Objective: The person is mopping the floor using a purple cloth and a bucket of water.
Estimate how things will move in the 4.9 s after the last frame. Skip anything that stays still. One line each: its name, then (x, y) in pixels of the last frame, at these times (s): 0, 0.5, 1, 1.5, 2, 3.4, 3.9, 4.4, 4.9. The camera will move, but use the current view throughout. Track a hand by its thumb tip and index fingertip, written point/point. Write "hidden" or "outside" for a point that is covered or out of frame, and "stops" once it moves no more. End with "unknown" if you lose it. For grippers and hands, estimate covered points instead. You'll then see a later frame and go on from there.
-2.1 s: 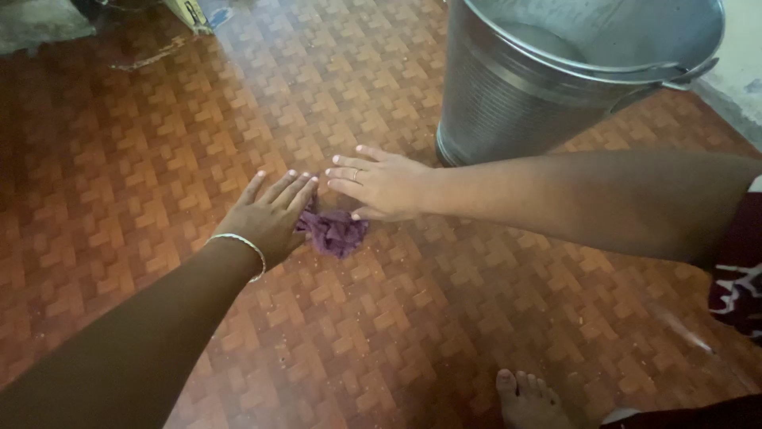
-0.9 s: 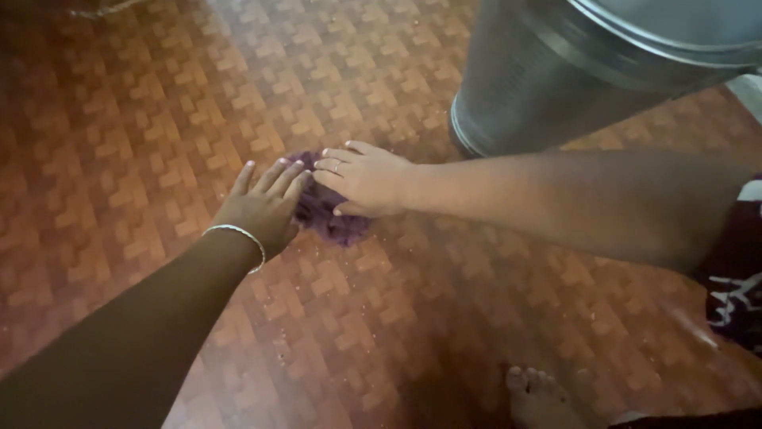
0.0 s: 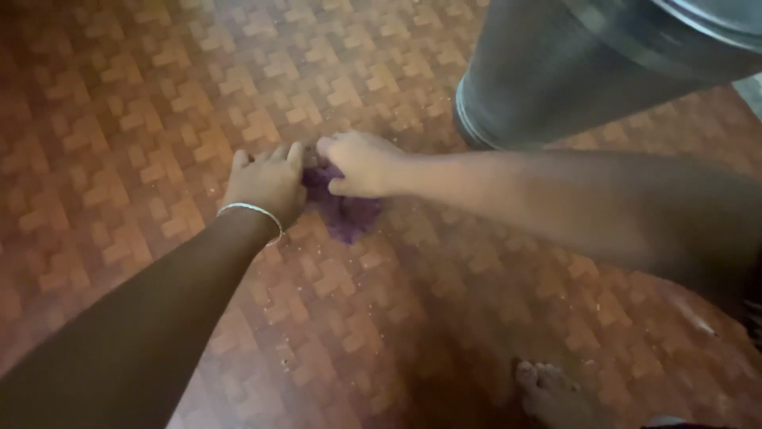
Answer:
purple cloth: (338, 198) (374, 95) outside outside outside hidden outside outside outside
left hand: (298, 190)/(298, 155) (331, 140)/(330, 85) outside outside outside (534, 15)/outside (539, 5)/outside (562, 59)/outside outside
right hand: (334, 185)/(331, 162) (352, 77)/(342, 66) outside outside outside (534, 78)/(525, 76) outside (556, 55)/(535, 55) outside

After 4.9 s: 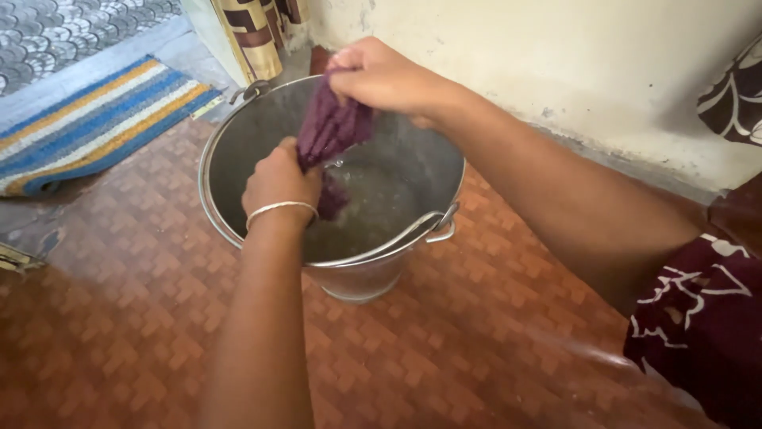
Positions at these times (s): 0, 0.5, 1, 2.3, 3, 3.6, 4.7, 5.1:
purple cloth: (329, 133) (329, 157) (337, 138) (344, 131) (357, 164) (342, 153) (354, 160) (336, 142)
left hand: (318, 170)/(300, 156) (301, 153)/(300, 118) (362, 194)/(317, 107) (348, 147)/(329, 93) (336, 164)/(337, 168) (350, 174)/(329, 153) (347, 163)/(337, 163) (349, 158)/(336, 152)
right hand: (339, 95)/(337, 103) (333, 197)/(314, 179) (336, 166)/(325, 135) (355, 147)/(321, 150) (360, 196)/(376, 183) (358, 171)/(345, 149) (364, 169)/(367, 158) (355, 138)/(354, 137)

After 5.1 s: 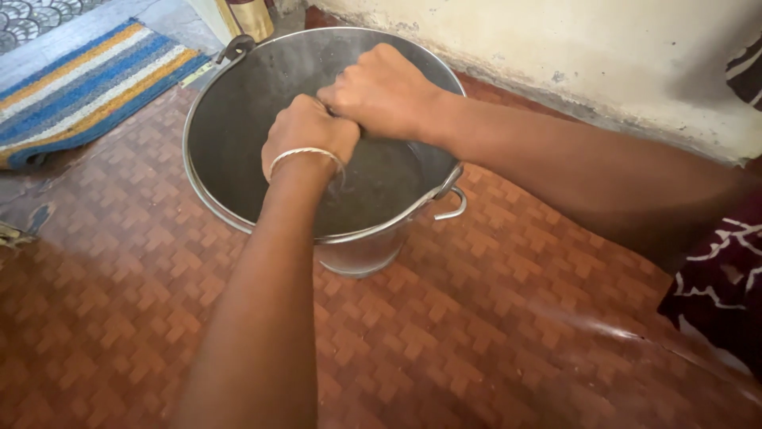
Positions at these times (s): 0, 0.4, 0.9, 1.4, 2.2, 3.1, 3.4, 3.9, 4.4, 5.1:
purple cloth: (330, 111) (332, 111) (210, 108) outside outside outside outside (39, 343) (37, 318) (33, 303)
left hand: (344, 127)/(330, 121) (331, 133)/(301, 104) (197, 147)/(202, 117) outside outside outside outside outside outside outside
right hand: (350, 106)/(349, 105) (352, 137)/(320, 87) (211, 111)/(245, 121) outside outside outside (1, 322)/(6, 310) (41, 348)/(27, 315) (23, 352)/(3, 315) (21, 323)/outside

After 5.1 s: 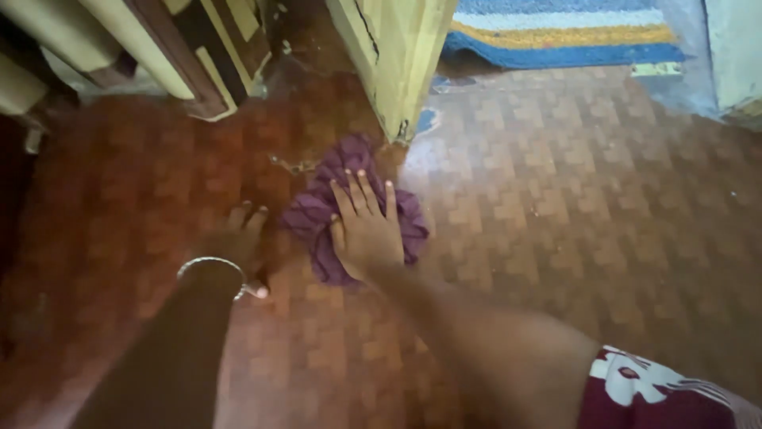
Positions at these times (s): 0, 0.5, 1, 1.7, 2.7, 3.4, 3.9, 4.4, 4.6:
purple cloth: (354, 211) (347, 202) (335, 212) (255, 204) (153, 254) (216, 185) (95, 225) (130, 312) (263, 268)
left hand: (260, 297)/(261, 210) (246, 269)/(267, 210) (251, 272)/(270, 183) (203, 231)/(205, 171) (146, 249)/(138, 201) (113, 258)/(103, 209) (57, 269)/(80, 224) (112, 315)/(128, 261) (154, 311)/(168, 260)
right hand: (336, 221)/(337, 184) (325, 212)/(337, 172) (314, 212)/(317, 180) (211, 235)/(216, 184) (128, 300)/(112, 264) (168, 191)/(183, 151) (55, 267)/(39, 226) (101, 360)/(93, 320) (247, 300)/(240, 265)

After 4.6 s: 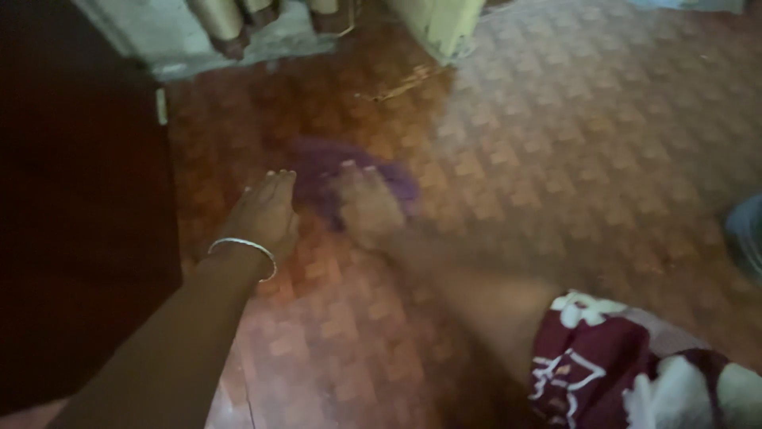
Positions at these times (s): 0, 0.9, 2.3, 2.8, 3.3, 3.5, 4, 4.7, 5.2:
purple cloth: (351, 181) (712, 138) outside outside outside outside outside outside outside
left hand: (290, 213)/(288, 173) (691, 127)/(728, 83) outside outside outside outside outside outside outside
right hand: (343, 212)/(332, 182) (740, 97)/(710, 79) outside outside outside outside/(751, 204) outside outside outside

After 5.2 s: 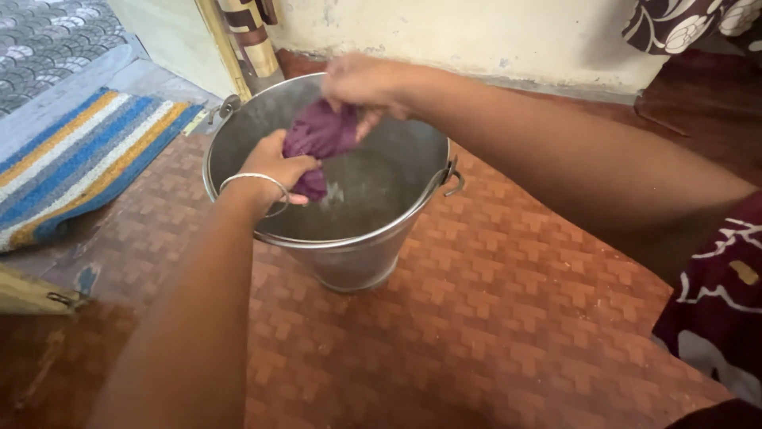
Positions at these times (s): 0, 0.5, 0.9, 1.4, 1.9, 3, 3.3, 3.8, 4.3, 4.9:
purple cloth: (317, 141) (315, 151) (326, 150) (356, 171) (330, 155) (349, 160) (340, 155) (327, 162) (309, 140) (278, 139)
left hand: (317, 162)/(309, 147) (307, 136)/(290, 131) (321, 152)/(327, 151) (327, 185)/(355, 120) (312, 162)/(308, 158) (331, 166)/(321, 139) (330, 173)/(326, 141) (320, 166)/(299, 132) (316, 145)/(306, 138) (287, 173)/(272, 115)
right hand: (335, 106)/(334, 111) (304, 170)/(295, 163) (321, 184)/(333, 181) (331, 192)/(340, 189) (326, 195)/(337, 189) (344, 179)/(336, 178) (337, 196)/(342, 191) (339, 168)/(339, 162) (328, 147)/(327, 146) (292, 168)/(276, 142)

